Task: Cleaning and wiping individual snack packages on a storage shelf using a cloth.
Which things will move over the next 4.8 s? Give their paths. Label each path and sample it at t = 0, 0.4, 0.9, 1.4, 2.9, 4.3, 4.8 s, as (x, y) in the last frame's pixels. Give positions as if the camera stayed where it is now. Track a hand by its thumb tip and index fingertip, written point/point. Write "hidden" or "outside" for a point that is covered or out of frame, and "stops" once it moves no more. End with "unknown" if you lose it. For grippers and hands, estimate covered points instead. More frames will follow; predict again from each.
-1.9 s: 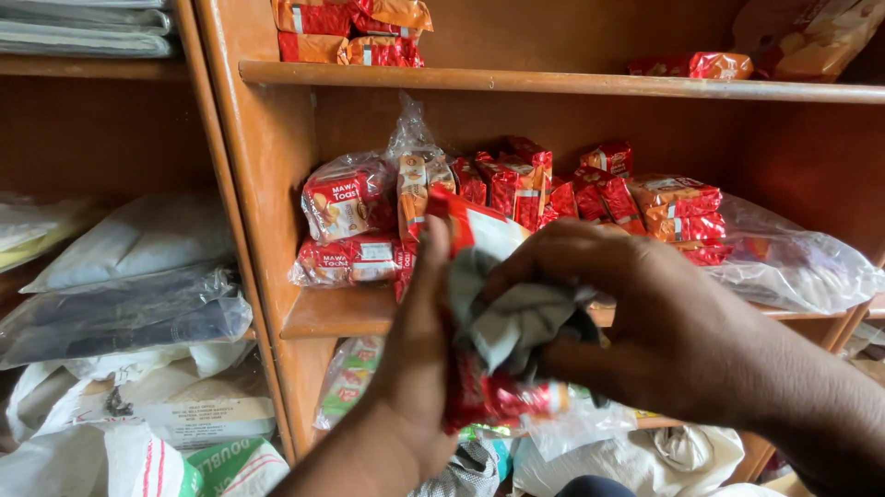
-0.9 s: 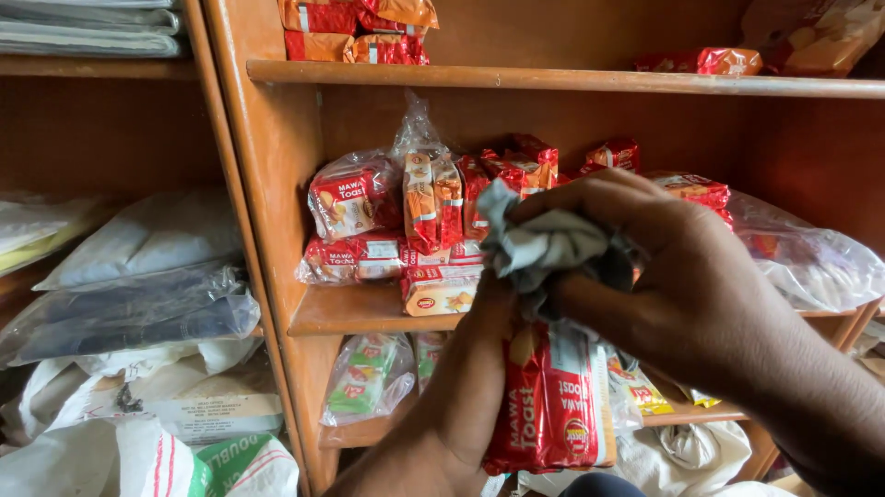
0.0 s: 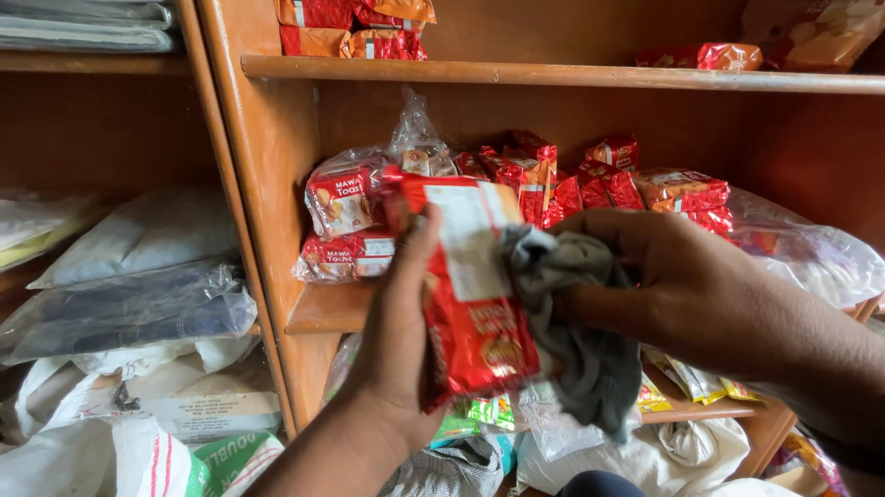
red and orange Mawa Toast packet: (467, 287) (514, 334) (466, 312) (501, 326) (490, 314) (447, 332) (480, 364)
grey cloth: (578, 320) (559, 243) (509, 317) (547, 266) (601, 277) (528, 297) (560, 260)
left hand: (424, 212)/(490, 216) (470, 250)/(536, 275) (436, 235)/(431, 233) (454, 238)/(492, 250) (462, 266)/(487, 273) (398, 198)/(500, 272) (497, 261)/(529, 301)
right hand: (567, 308)/(541, 275) (563, 281)/(537, 214) (520, 356)/(484, 277) (544, 292)/(522, 245) (592, 261)/(568, 244) (508, 333)/(505, 275) (551, 285)/(539, 247)

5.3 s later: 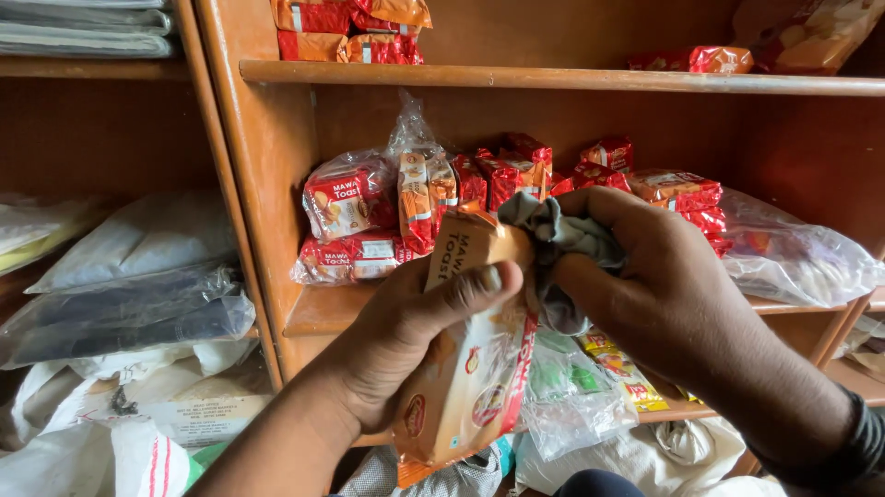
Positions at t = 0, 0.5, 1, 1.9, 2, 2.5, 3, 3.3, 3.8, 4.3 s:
red and orange Mawa Toast packet: (467, 345) (422, 284) (474, 345) (420, 268) (417, 268) (504, 325) (459, 303) (500, 314) (478, 296) (464, 281)
grey cloth: (560, 255) (466, 353) (515, 261) (426, 369) (442, 361) (545, 249) (521, 285) (582, 228) (570, 265) (551, 277)
left hand: (503, 274)/(515, 283) (394, 215)/(458, 245) (448, 220)/(508, 264) (377, 215)/(446, 232) (373, 212)/(449, 235) (485, 254)/(521, 273) (423, 236)/(478, 253) (476, 266)/(506, 268) (438, 250)/(495, 268) (436, 234)/(474, 234)
right hand: (560, 267)/(546, 236) (485, 401)/(446, 331) (511, 311)/(506, 248) (468, 432)/(417, 346) (480, 414)/(428, 339) (544, 289)/(527, 225) (542, 316)/(511, 262) (573, 246)/(562, 215) (563, 275)/(541, 241) (549, 274)/(537, 251)

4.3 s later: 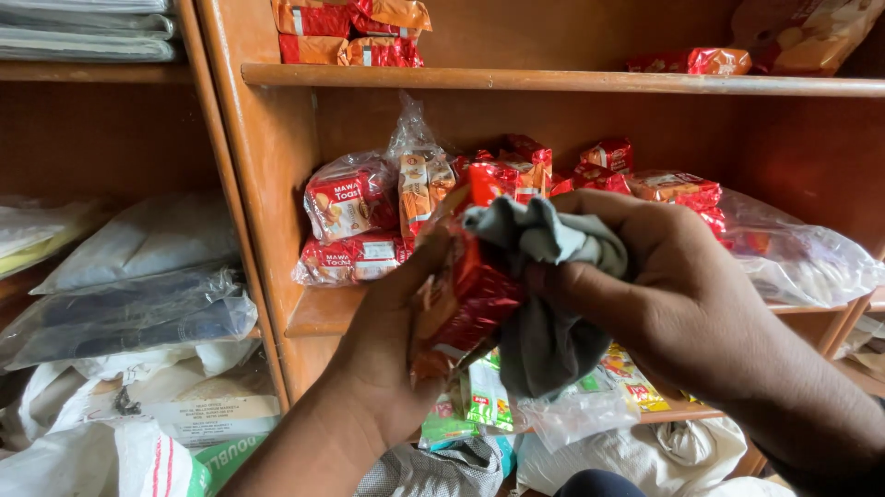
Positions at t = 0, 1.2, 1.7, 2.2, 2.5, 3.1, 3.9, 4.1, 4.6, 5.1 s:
red and orange Mawa Toast packet: (466, 283) (482, 311) (454, 250) (533, 325) (476, 263) (511, 327) (497, 306) (513, 310) (450, 262) (511, 297)
grey cloth: (553, 279) (542, 283) (513, 314) (594, 250) (574, 274) (573, 274) (600, 260) (608, 229) (515, 324) (594, 252)
left hand: (438, 236)/(476, 236) (457, 248)/(523, 266) (428, 234)/(469, 238) (532, 314)/(548, 318) (454, 241)/(483, 244) (499, 292)/(512, 292) (472, 263)/(495, 268) (476, 274)/(502, 280) (409, 220)/(497, 246) (471, 256)/(530, 280)
right hand: (552, 275)/(539, 252) (535, 307)/(514, 250) (525, 340)/(504, 282) (590, 257)/(580, 213) (574, 277)/(556, 252) (578, 281)/(556, 233) (582, 257)/(570, 233) (593, 231)/(587, 201) (513, 344)/(486, 298) (574, 255)/(564, 224)

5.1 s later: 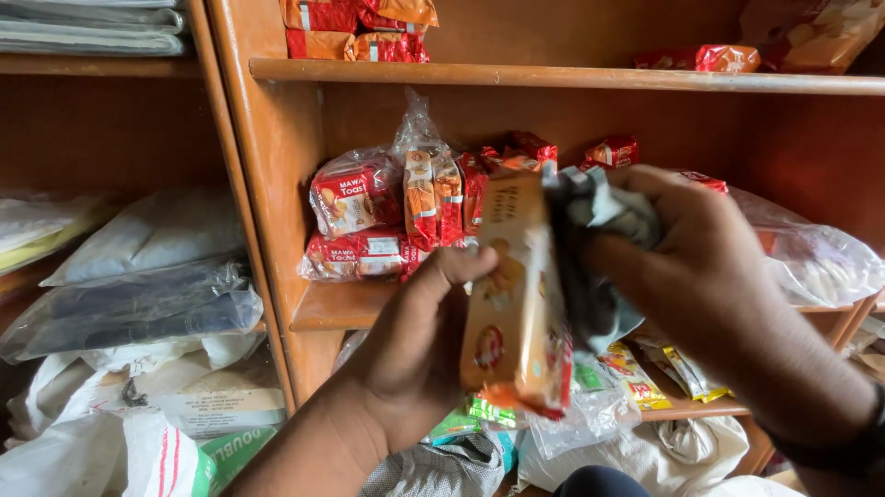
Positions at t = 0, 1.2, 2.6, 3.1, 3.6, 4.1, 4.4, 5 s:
red and orange Mawa Toast packet: (519, 293) (511, 319) (587, 345) (537, 301) (520, 232) (499, 355) (481, 382) (499, 339)
grey cloth: (602, 248) (626, 263) (633, 240) (713, 171) (497, 336) (556, 324) (559, 308) (577, 303)
left hand: (479, 252)/(538, 276) (533, 382)/(543, 263) (545, 423)/(575, 275) (504, 370)/(520, 253) (504, 358)/(492, 236) (521, 378)/(500, 267) (520, 350)/(476, 298) (491, 275)/(507, 309)
right hand: (582, 252)/(572, 220) (599, 250)/(595, 234) (623, 252)/(607, 223) (735, 126)/(696, 111) (527, 376)/(476, 321) (578, 305)/(549, 258) (597, 322)/(528, 271) (588, 297)/(550, 248)

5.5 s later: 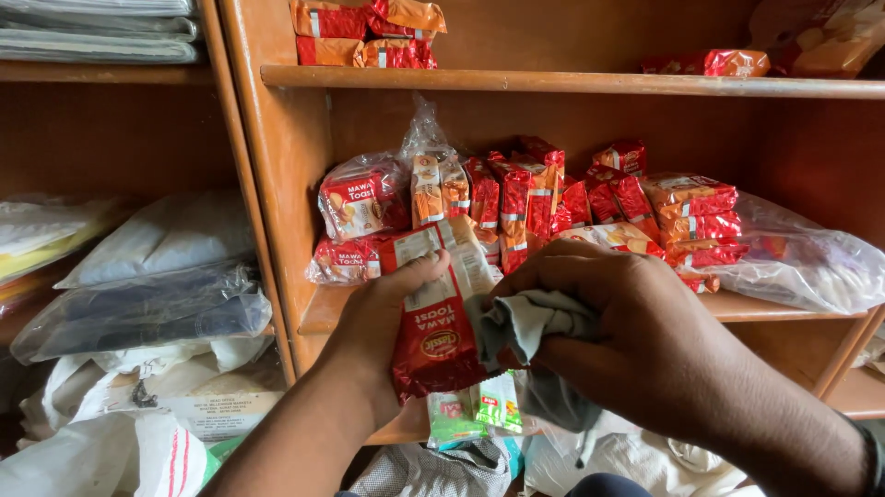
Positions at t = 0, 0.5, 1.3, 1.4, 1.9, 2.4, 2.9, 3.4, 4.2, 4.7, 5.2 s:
red and orange Mawa Toast packet: (442, 311) (520, 387) (496, 386) (513, 379) (566, 397) (484, 364) (495, 385) (531, 384) (508, 355) (460, 295) (487, 331)
grey cloth: (539, 338) (564, 331) (555, 373) (573, 359) (652, 217) (476, 342) (503, 336) (554, 282) (574, 287) (486, 363) (536, 304)
left hand: (439, 256)/(467, 271) (488, 252)/(536, 273) (472, 258)/(542, 288) (487, 248)/(569, 290) (504, 283)/(572, 308) (427, 264)/(510, 286) (427, 276)/(509, 306) (503, 270)/(561, 293) (524, 265)/(536, 289) (406, 250)/(508, 303) (430, 220)/(519, 264)
right hand: (542, 353)/(506, 301) (550, 306)/(534, 231) (515, 337)/(489, 287) (535, 300)/(526, 249) (668, 173)/(684, 143) (510, 382)/(452, 306) (524, 377)/(472, 317) (554, 294)/(539, 244) (559, 297)/(549, 252) (511, 402)/(464, 343) (537, 338)/(515, 284)

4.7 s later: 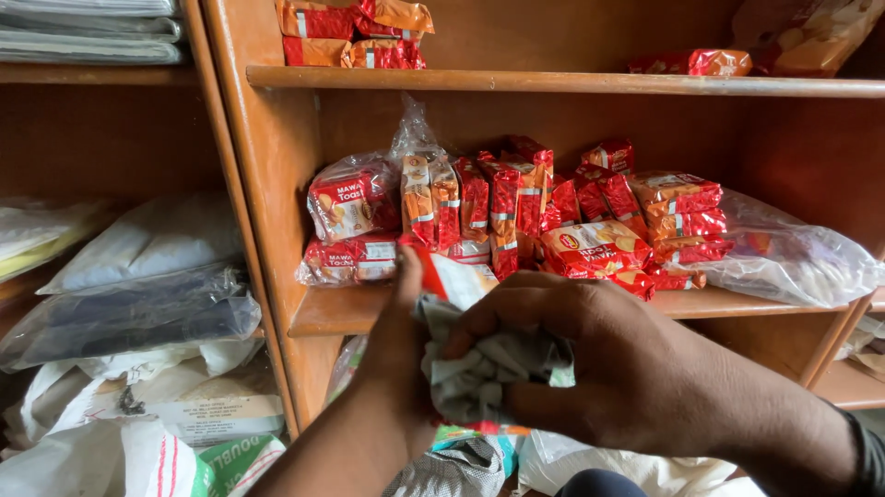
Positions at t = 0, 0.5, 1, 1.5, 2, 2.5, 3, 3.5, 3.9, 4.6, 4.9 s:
red and orange Mawa Toast packet: (456, 297) (484, 334) (445, 301) (453, 329) (514, 408) (506, 358) (504, 339) (488, 332) (531, 382) (473, 314) (511, 296)
grey cloth: (484, 366) (532, 306) (470, 370) (543, 340) (542, 325) (564, 305) (583, 293) (546, 307) (554, 298) (534, 275) (550, 261)
left hand: (403, 252)/(504, 304) (426, 223)/(515, 266) (390, 280)/(498, 306) (386, 257)/(466, 285) (478, 267)/(566, 310) (514, 273)/(522, 286) (491, 249)/(535, 271) (455, 243)/(480, 261) (582, 291)/(523, 213) (648, 401)/(653, 397) (645, 328)/(641, 332)
right hand: (509, 405)/(462, 346) (534, 339)/(511, 286) (500, 415)/(448, 362) (548, 357)/(512, 311) (540, 323)/(504, 267) (578, 311)/(552, 283) (587, 251)/(555, 262) (539, 272)/(524, 295) (556, 291)/(520, 301) (564, 360)/(525, 331) (580, 299)/(557, 302)

